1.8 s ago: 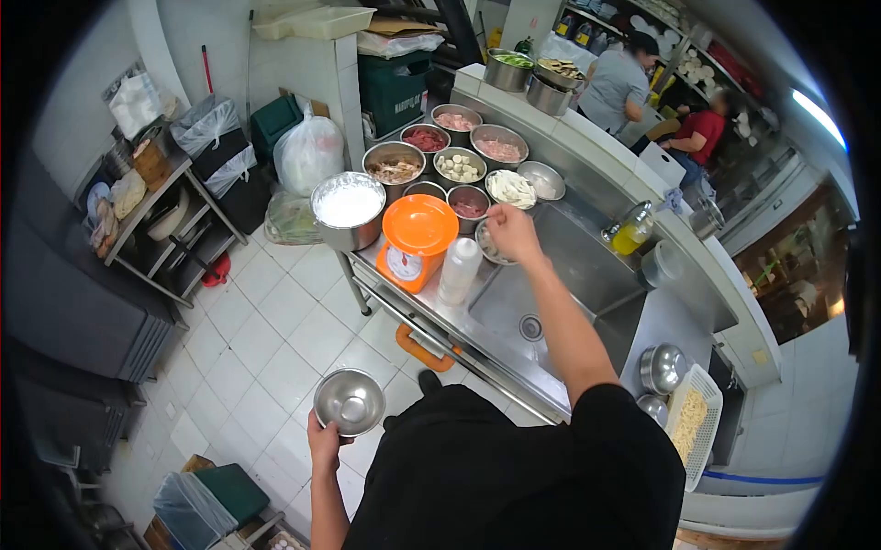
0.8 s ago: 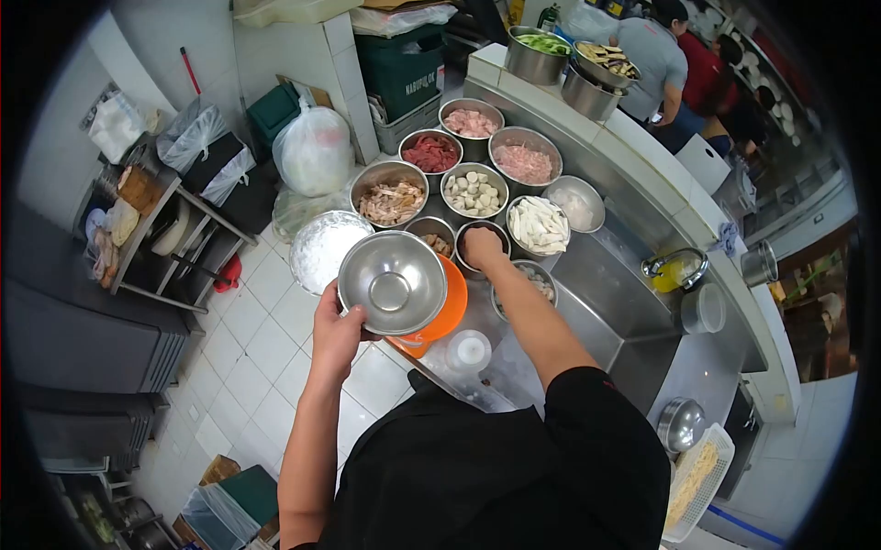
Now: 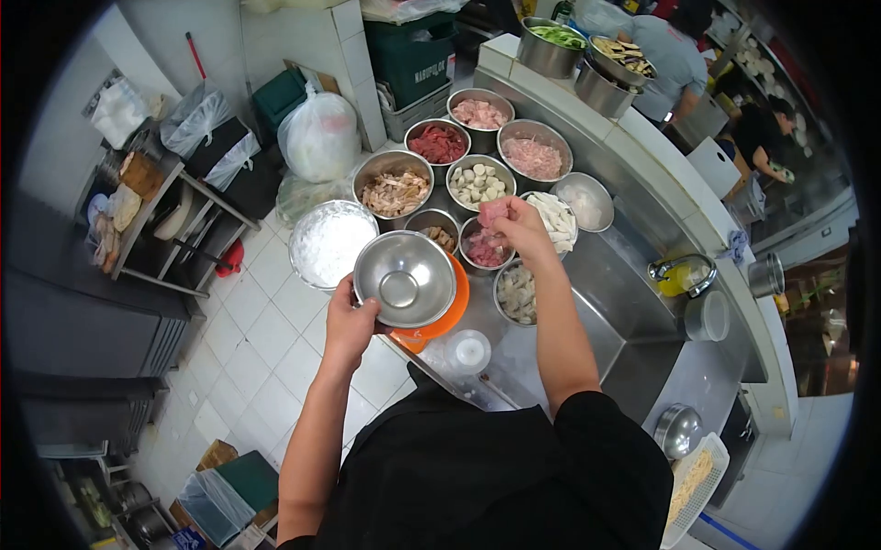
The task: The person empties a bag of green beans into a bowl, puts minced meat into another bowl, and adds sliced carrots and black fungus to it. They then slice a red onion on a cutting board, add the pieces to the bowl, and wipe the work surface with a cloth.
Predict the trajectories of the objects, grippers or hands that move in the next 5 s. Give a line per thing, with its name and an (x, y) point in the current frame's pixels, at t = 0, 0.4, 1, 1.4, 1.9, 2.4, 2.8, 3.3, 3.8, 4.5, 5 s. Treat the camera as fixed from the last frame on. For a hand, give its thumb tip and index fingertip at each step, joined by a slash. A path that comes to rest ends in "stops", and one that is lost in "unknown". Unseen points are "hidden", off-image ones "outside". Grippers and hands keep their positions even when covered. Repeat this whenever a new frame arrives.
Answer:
small steel bowl: (405, 279) (399, 289) (343, 372) (339, 530) outside outside outside outside outside outside outside
piece of raw pink meat: (491, 212) (390, 286) (334, 372) (332, 533) outside outside outside outside outside outside outside
left hand: (376, 298)/(370, 271) (371, 310)/(364, 279) (326, 401)/(310, 371) (340, 549)/(316, 534) outside outside outside/(550, 548) outside outside outside outside
right hand: (491, 220)/(488, 207) (478, 233)/(480, 228) (478, 214)/(479, 215) (326, 532)/(314, 536) (408, 434)/(406, 430) outside outside outside outside outside unknown

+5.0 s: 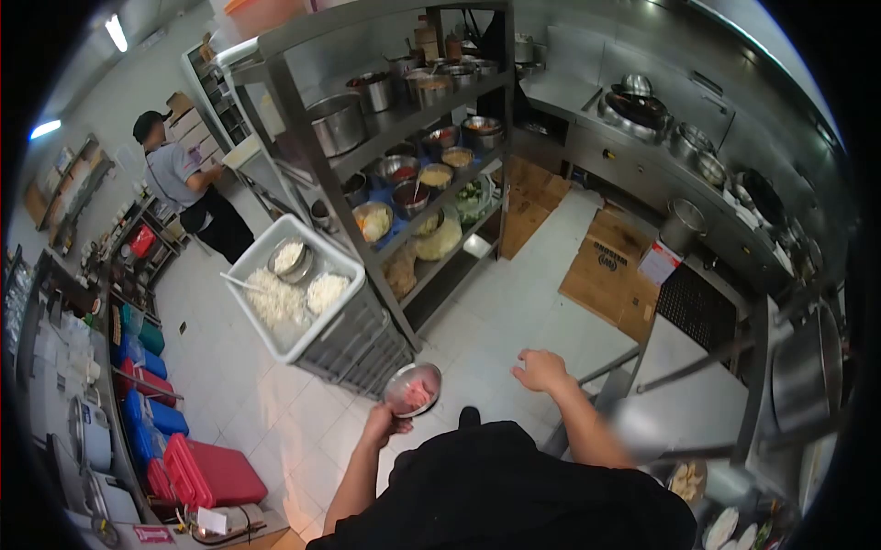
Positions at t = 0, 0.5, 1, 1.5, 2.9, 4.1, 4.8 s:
small steel bowl: (412, 389) (446, 267) (451, 163) (456, 154) (495, 129) (492, 86) (495, 87)
piece of raw pink meat: (414, 395) (444, 271) (446, 164) (451, 158) hidden (486, 85) hidden
handful of carrot strips: hidden hidden hidden hidden (492, 136) (489, 94) (494, 96)
metal spoon: hidden hidden (477, 80) (477, 80) hidden (465, 71) (486, 62)
spoonful of black beans: hidden hidden hidden hidden hidden (457, 79) (489, 88)
left hand: (395, 404)/(405, 405) (426, 278)/(430, 277) (436, 171)/(434, 170) (446, 162)/(441, 168) (475, 133)/(475, 136) (473, 91)/(469, 91) (479, 96)/(471, 92)
right hand: (515, 367)/(523, 356) (453, 158)/(452, 152) (441, 129)/(445, 127) (453, 135)/(457, 139) (476, 63)/(474, 63) (469, 60)/(473, 65) (501, 50)/(503, 51)

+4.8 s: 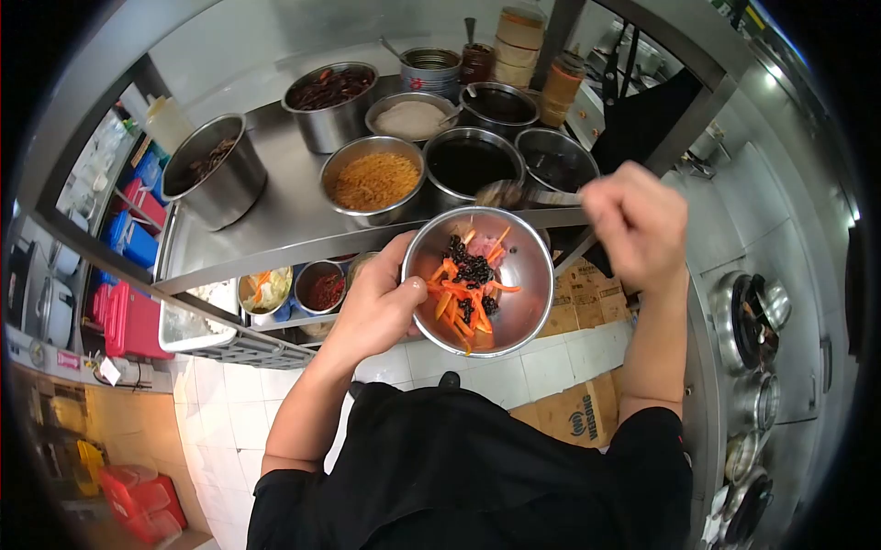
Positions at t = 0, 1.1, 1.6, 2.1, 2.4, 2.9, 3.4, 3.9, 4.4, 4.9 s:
small steel bowl: (478, 282) (184, 537) outside outside stops
handful of carrot strips: (463, 296) (194, 539) outside outside stops
spoonful of black beans: (471, 269) (185, 540) outside outside outside outside outside outside hidden hidden
left hand: (414, 283)/(435, 243) outside outside outside outside outside outside outside unknown
right hand: (590, 194)/(593, 198) (175, 510)/(178, 512) outside outside outside outside outside outside outside unknown

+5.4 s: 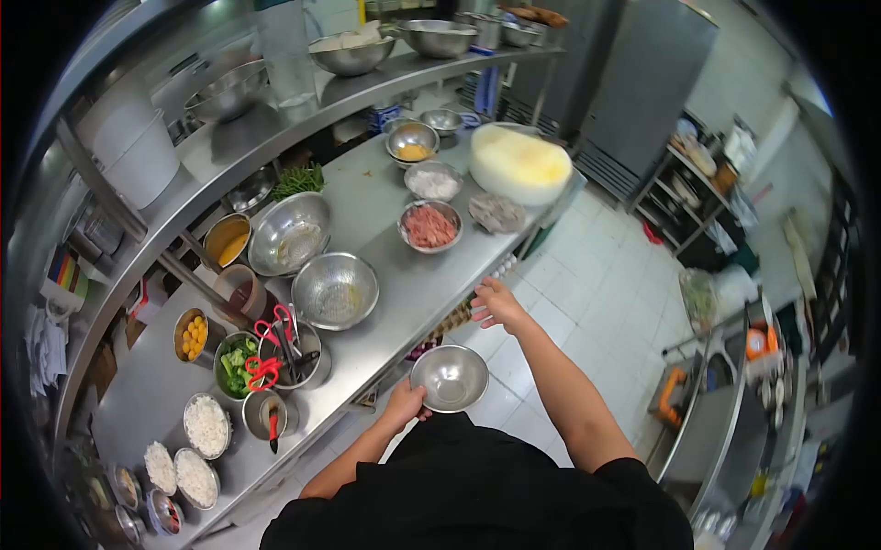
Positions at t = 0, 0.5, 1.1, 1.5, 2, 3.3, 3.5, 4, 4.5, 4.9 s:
small steel bowl: (449, 378) (454, 295) (484, 203) (460, 237) (453, 239) stops
steel bowl of minced meat: (429, 227) (405, 221) (361, 208) stops
steel bowl with onion scraps: (524, 33) (524, 33) (524, 33) (521, 30) (529, 132) (512, 155) stops
peeled red onion: hidden hidden (493, 41) (490, 42) (517, 159) (538, 169) stops
kitchen knife with dark handle: hidden (538, 130) (538, 130) (538, 130) (538, 130) (575, 143) (578, 139) (582, 135) (580, 132) (565, 136)
left hand: (423, 387)/(427, 381) (433, 311)/(433, 308) (477, 219)/(466, 218) (457, 251)/(443, 257) (537, 133)/(534, 122) (555, 151)/(551, 144) stops
right hand: (477, 286)/(483, 278) (417, 231)/(413, 235) (535, 138)/(533, 139) (542, 47)/(541, 36) (555, 144)/(553, 136) (596, 150)/(589, 148) (600, 146)/(591, 143) (614, 147)/(593, 135) (609, 143)/(590, 133) (593, 147)/(575, 136)

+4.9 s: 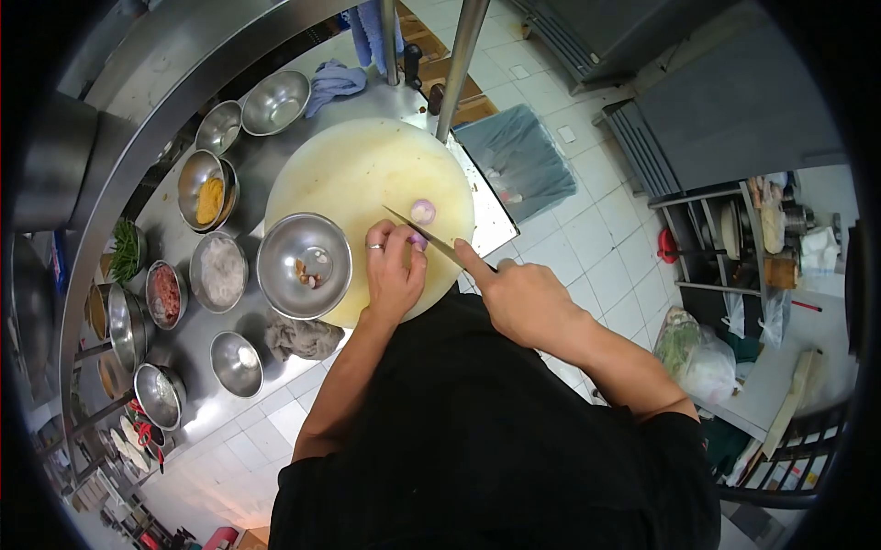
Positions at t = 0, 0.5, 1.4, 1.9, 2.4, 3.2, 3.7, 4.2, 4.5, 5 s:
peeled red onion: (416, 241) (418, 241) (418, 238) (418, 234) (420, 226) (412, 214) (236, 330) (236, 343) (237, 332) (242, 337)
kitchen knife with dark handle: (438, 243) (464, 265) (462, 268) (446, 256) (437, 250) (411, 184) stops
left hand: (415, 244)/(412, 227) (414, 243)/(410, 226) (414, 242)/(410, 230) (411, 238)/(407, 226) (409, 238)/(404, 224) (411, 226)/(403, 204) (224, 370)/(206, 356) (218, 371)/(212, 366) (221, 366)/(213, 359) (221, 371)/(210, 359)
right hand: (503, 295)/(476, 240) (539, 324)/(508, 262) (535, 329)/(508, 266) (514, 303)/(488, 249) (494, 281)/(469, 240) (424, 218)/(406, 193) (218, 367)/(203, 354) (217, 371)/(212, 361) (215, 366)/(212, 357) (220, 363)/(216, 354)

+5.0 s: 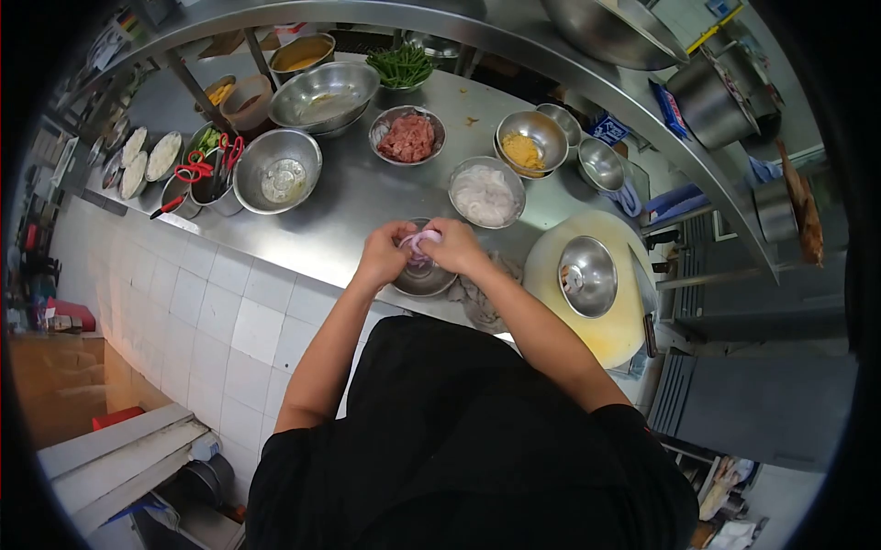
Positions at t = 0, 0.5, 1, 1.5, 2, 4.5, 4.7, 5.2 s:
small steel bowl: (423, 265) (423, 265) (423, 265) (421, 257) (406, 250) hidden hidden hidden
steel bowl with onion scraps: (588, 276) (588, 276) (588, 276) (588, 277) (586, 355) hidden hidden hidden
left hand: (412, 244)/(415, 226) (406, 235)/(407, 223) (413, 240)/(414, 227) (391, 241)/(378, 215) (385, 260)/(385, 255) (355, 297)/(351, 297) (376, 290)/(362, 286) (387, 347)/(388, 349)
right hand: (427, 241)/(428, 231) (433, 240)/(421, 225) (419, 237)/(419, 229) (606, 261)/(631, 253) (592, 381)/(588, 372) (418, 450)/(418, 448) (343, 499)/(342, 498) (376, 479)/(377, 478)

